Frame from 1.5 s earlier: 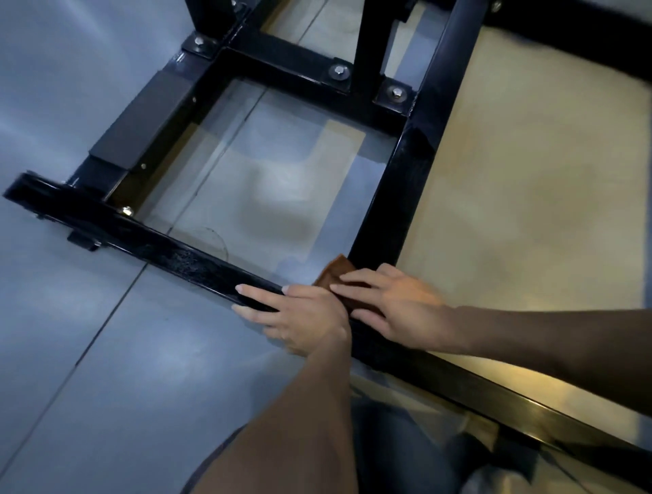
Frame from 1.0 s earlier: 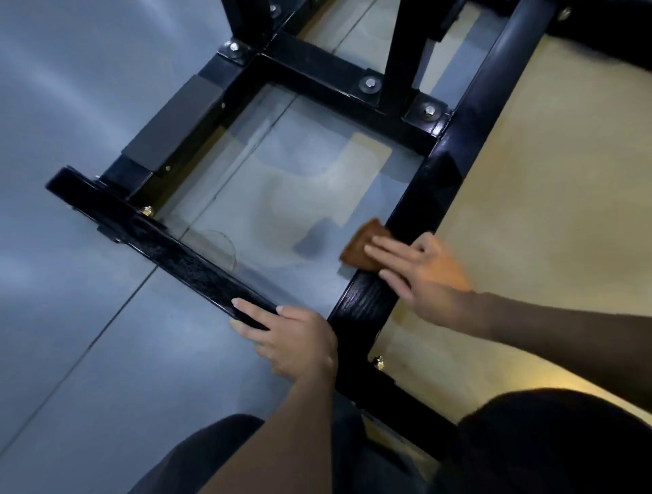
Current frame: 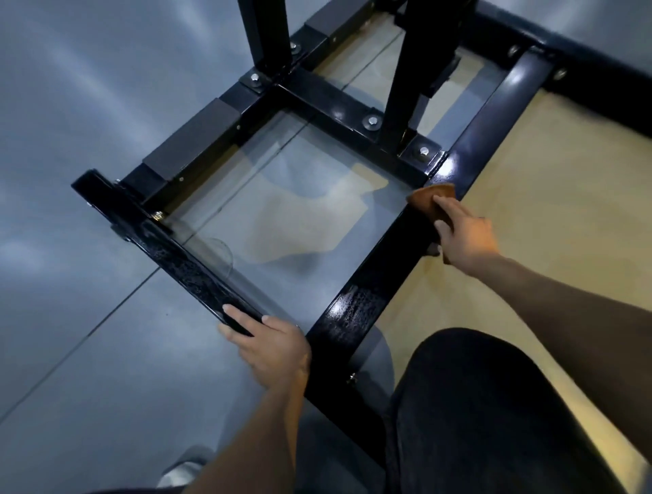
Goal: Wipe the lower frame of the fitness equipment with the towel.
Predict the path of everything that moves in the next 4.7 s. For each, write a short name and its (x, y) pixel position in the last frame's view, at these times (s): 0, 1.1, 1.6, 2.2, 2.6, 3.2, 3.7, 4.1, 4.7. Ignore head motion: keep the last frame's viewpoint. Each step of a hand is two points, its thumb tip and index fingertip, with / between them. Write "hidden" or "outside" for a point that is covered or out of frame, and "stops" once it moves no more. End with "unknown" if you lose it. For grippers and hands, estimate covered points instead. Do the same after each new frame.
brown towel: (434, 205) outside outside outside outside outside outside outside hidden
left hand: (270, 315)/(236, 305) outside outside outside outside outside outside unknown
right hand: (440, 223)/(435, 201) outside outside outside outside outside unknown

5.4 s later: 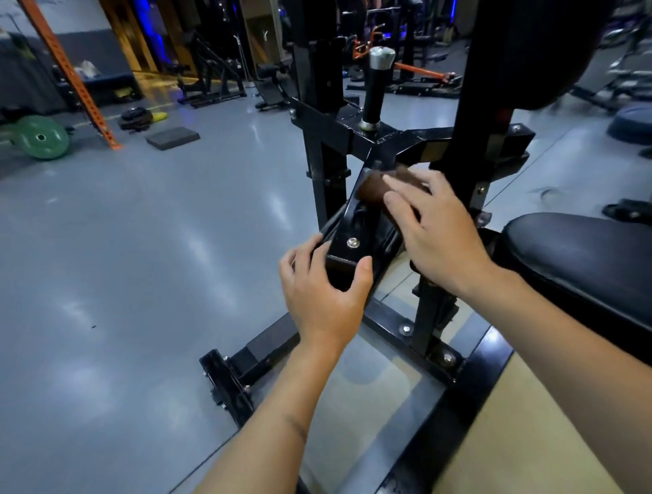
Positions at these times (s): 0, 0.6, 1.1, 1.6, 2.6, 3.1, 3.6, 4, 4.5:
brown towel: (387, 187) (367, 218) (366, 222) (368, 200) (359, 221) (361, 231) (361, 226) (361, 233) (357, 233)
left hand: (361, 256)/(338, 243) (327, 251)/(334, 245) (326, 253)/(333, 245) (326, 255)/(334, 245) (327, 254)/(335, 245) (317, 256)/(332, 239) (316, 259)/(331, 239) stops
right hand: (391, 195)/(385, 178) (371, 231)/(364, 211) (368, 226)/(359, 211) (372, 204)/(365, 194) (362, 225)/(353, 218) (362, 235)/(351, 219) (367, 226)/(351, 216) (367, 237)/(347, 230) (369, 241)/(345, 235)

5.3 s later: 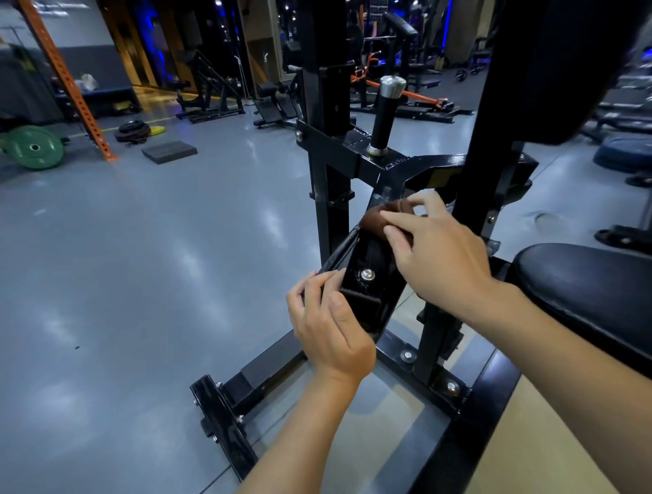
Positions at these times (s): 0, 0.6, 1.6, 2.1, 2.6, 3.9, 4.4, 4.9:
brown towel: (384, 217) (371, 193) (385, 196) (383, 199) (385, 200) (382, 197) (379, 204) (378, 198)
left hand: (326, 292)/(342, 270) (326, 291)/(343, 269) (329, 293)/(343, 268) (328, 293)/(341, 269) (330, 295)/(343, 274) (378, 313)/(348, 275) stops
right hand: (389, 223)/(380, 210) (390, 188)/(381, 191) (398, 198)/(386, 199) (395, 202)/(383, 196) (396, 204)/(383, 193) (397, 199)/(384, 190) (395, 208)/(380, 199) (396, 202)/(376, 195)

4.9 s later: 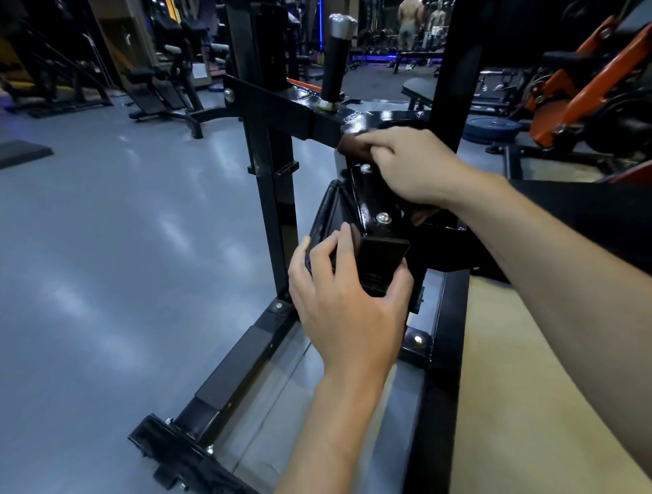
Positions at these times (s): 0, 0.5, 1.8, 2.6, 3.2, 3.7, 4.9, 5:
brown towel: (357, 146) (354, 144) (468, 348) (466, 371) (506, 389) (503, 398) (458, 389) (452, 385)
left hand: (396, 261)/(346, 231) (397, 261)/(348, 229) (450, 320)/(463, 333) (430, 318)/(450, 346) (436, 339)/(434, 350) (479, 359)/(477, 374) (451, 353)/(461, 353) (424, 340)/(433, 341)
right hand: (380, 145)/(352, 144) (378, 143)/(350, 140) (503, 320)/(477, 317) (496, 324)/(477, 329) (521, 325)/(488, 337) (533, 320)/(504, 334) (471, 351)/(456, 359) (484, 348)/(469, 357)

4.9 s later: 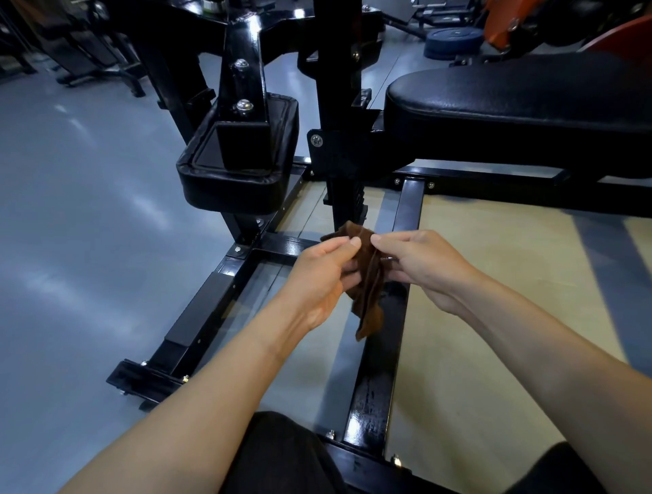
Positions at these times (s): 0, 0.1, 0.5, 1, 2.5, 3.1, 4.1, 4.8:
brown towel: (366, 275) (365, 274) (376, 267) (374, 292) (379, 275) (385, 300) (386, 285) (382, 278)
left hand: (357, 244)/(370, 244) (336, 239)/(348, 240) (281, 230)/(290, 237) (295, 250)/(282, 240) (318, 250)/(321, 263) (333, 251)/(325, 280) (360, 263)/(379, 260) (346, 251)/(359, 266)
right hand: (374, 238)/(363, 249) (390, 236)/(379, 247) (470, 224)/(455, 236) (470, 242)/(453, 229) (433, 240)/(434, 259) (419, 251)/(436, 276) (397, 239)/(390, 260) (378, 235)/(387, 232)

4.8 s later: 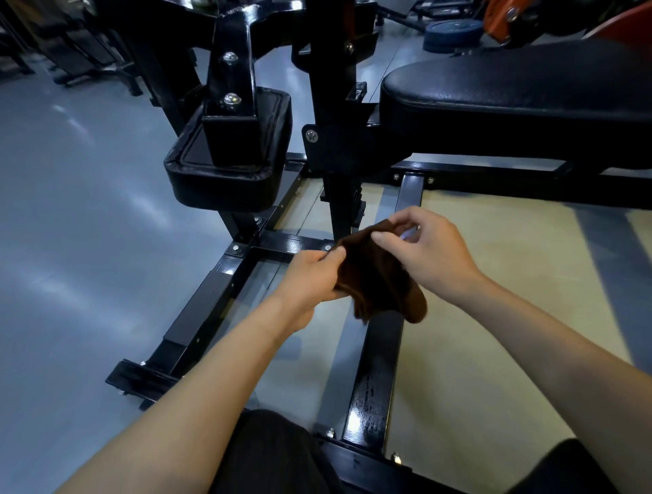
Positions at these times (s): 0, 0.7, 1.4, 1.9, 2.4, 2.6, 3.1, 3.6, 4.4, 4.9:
brown towel: (378, 275) (387, 267) (381, 200) (208, 67) (203, 52) (207, 49) (212, 41) (215, 43) (209, 44) (190, 92)
left hand: (341, 248)/(355, 264) (338, 226)/(344, 233) (239, 262)/(243, 253) (185, 106)/(200, 107) (198, 102)/(214, 106) (200, 102)/(215, 107) (199, 104)/(212, 104) (200, 107)/(209, 103) (202, 107)/(214, 109) (199, 112)/(221, 128)
right hand: (373, 231)/(382, 228) (364, 245)/(362, 252) (392, 154)/(363, 178) (194, 67)/(209, 59) (213, 58)/(210, 36) (212, 44)/(210, 34) (226, 45)/(228, 55) (225, 60)/(212, 41) (226, 55)/(208, 33) (223, 101)/(178, 64)

